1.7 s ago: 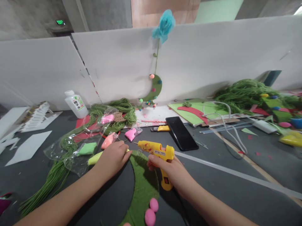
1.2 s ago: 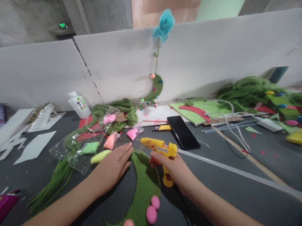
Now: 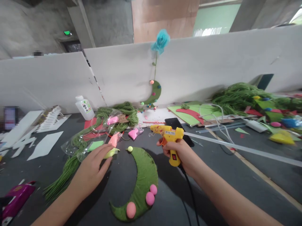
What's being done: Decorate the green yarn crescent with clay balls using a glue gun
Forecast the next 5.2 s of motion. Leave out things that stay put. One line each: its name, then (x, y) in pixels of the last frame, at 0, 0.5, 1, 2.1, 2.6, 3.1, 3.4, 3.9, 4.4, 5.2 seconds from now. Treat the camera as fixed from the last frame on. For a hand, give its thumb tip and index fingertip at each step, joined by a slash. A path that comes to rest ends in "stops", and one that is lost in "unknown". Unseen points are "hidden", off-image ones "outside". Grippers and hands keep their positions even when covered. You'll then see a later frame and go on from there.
yellow glue gun: (172, 136) (177, 153) (173, 159) (168, 156) stops
green yarn crescent: (145, 178) (143, 180) (133, 179) stops
bag of pale yellow clay: (111, 153) (111, 153) (111, 153) (111, 153) (111, 152) (116, 156) (113, 158) (113, 160) (109, 162) (110, 158)
left hand: (110, 157)/(113, 148) (113, 217)/(117, 212) (102, 179)/(103, 183) (105, 150)/(106, 148) (112, 154)/(115, 149) (116, 155)/(118, 152) (113, 152)/(116, 151) (113, 151)/(119, 150) (111, 149)/(118, 148) (120, 159)/(121, 149)
right hand: (163, 147)/(164, 146) (167, 157)/(170, 164) (167, 169)/(171, 174) (142, 140)/(138, 134) (141, 132)/(142, 136) (136, 141)/(136, 144) (128, 151)/(126, 151) (123, 150)/(120, 152) (129, 162)/(110, 156) (117, 157)/(114, 153)

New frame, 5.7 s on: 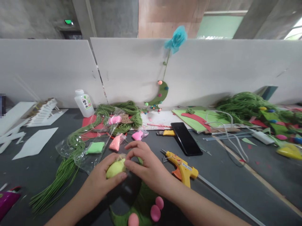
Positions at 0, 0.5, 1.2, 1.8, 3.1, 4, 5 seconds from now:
bag of pale yellow clay: (116, 169) (113, 167) (116, 166) (121, 176) (123, 181) (124, 178) (120, 183)
left hand: (126, 171)/(126, 160) (125, 165)/(123, 159) (126, 170)/(125, 159) (124, 173)/(125, 169) (121, 164)/(123, 172) (119, 164)/(120, 168) (117, 164)/(119, 172)
right hand: (125, 163)/(126, 166) (125, 165)/(119, 157) (128, 161)/(126, 160) (130, 163)/(131, 165) (125, 168)/(126, 171) (128, 166)/(129, 167) (125, 167)/(129, 172)

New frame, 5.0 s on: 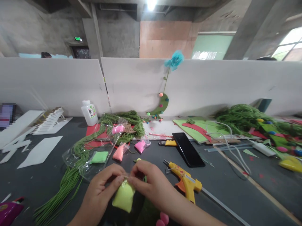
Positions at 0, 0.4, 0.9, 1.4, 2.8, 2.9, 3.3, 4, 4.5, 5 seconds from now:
green yarn crescent: (149, 212) (149, 212) (149, 212) (149, 212) (153, 205) (152, 205) (151, 180) stops
bag of pale yellow clay: (124, 195) (122, 192) (141, 169) (131, 146) stops
left hand: (122, 174)/(124, 183) (122, 167)/(122, 175) (121, 165)/(120, 165) (118, 166)/(122, 163) outside outside/(118, 223) outside/(112, 224) (112, 219)/(113, 224) outside (113, 205)/(108, 205)
right hand: (130, 178)/(135, 183) (132, 173)/(143, 181) (144, 155)/(151, 159) (147, 151)/(144, 150) (156, 180)/(147, 185) (155, 180)/(147, 185) (149, 224)/outside outside outside outside

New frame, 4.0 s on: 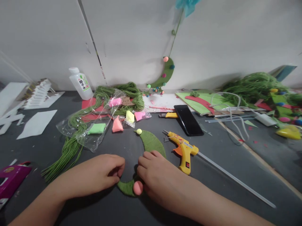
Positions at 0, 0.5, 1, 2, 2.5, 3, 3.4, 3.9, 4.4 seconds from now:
green yarn crescent: (153, 147) (153, 148) (153, 147) (155, 147) (157, 148) (160, 150) (160, 150) (148, 175) (152, 164)
left hand: (115, 176)/(115, 179) (119, 185)/(118, 185) (115, 166)/(110, 166) (123, 169)/(121, 176) unknown
right hand: (143, 182)/(143, 182) (143, 183)/(142, 181) (146, 188)/(145, 188) (145, 185)/(143, 183) (145, 187)/(144, 183) (143, 187)/(145, 183) (143, 188)/(144, 182) (151, 169)/(152, 170) (152, 150)/(151, 136)

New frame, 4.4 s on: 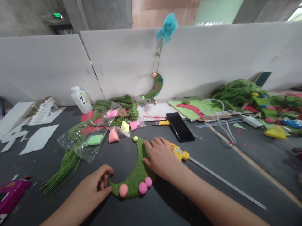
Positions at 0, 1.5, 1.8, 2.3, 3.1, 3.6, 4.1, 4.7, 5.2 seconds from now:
green yarn crescent: (142, 169) (124, 114) (123, 111) (119, 110) (120, 110) (118, 119) (114, 127) (128, 172) (128, 172)
small yellow clay ball: (135, 139) (99, 98) (94, 99) (86, 101) (88, 103) (93, 97) (89, 103) hidden hidden
purple clay ball: hidden hidden hidden hidden hidden (141, 134) (138, 137) (130, 136) (117, 148)
left hand: (110, 187)/(113, 178) (124, 114)/(125, 112) (120, 109)/(120, 109) (112, 106)/(111, 105) (115, 106)/(113, 106) (114, 112)/(116, 109) (111, 122)/(115, 118) (122, 144)/(120, 150) (119, 144)/(121, 144)
right hand: (145, 157)/(143, 144) (136, 113)/(134, 112) (138, 113)/(133, 116) (126, 130)/(127, 132) (125, 130)/(129, 135) (151, 128)/(148, 128) (138, 142)/(137, 141) (131, 140)/(126, 135) (119, 151)/(116, 148)

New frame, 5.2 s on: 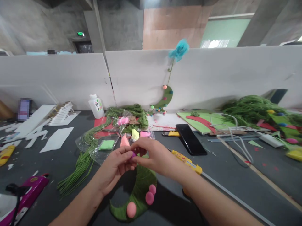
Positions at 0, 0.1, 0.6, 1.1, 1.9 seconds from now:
purple clay ball: (134, 154) (133, 155) (135, 155) (131, 152) (150, 146)
left hand: (136, 151)/(136, 151) (135, 153)/(135, 153) (134, 153)/(132, 155) (129, 149)/(130, 150) (128, 151)/(130, 147)
right hand: (135, 158)/(132, 155) (133, 159)/(131, 156) (133, 157)/(131, 158) (130, 155)/(128, 147) (153, 147)/(149, 147)

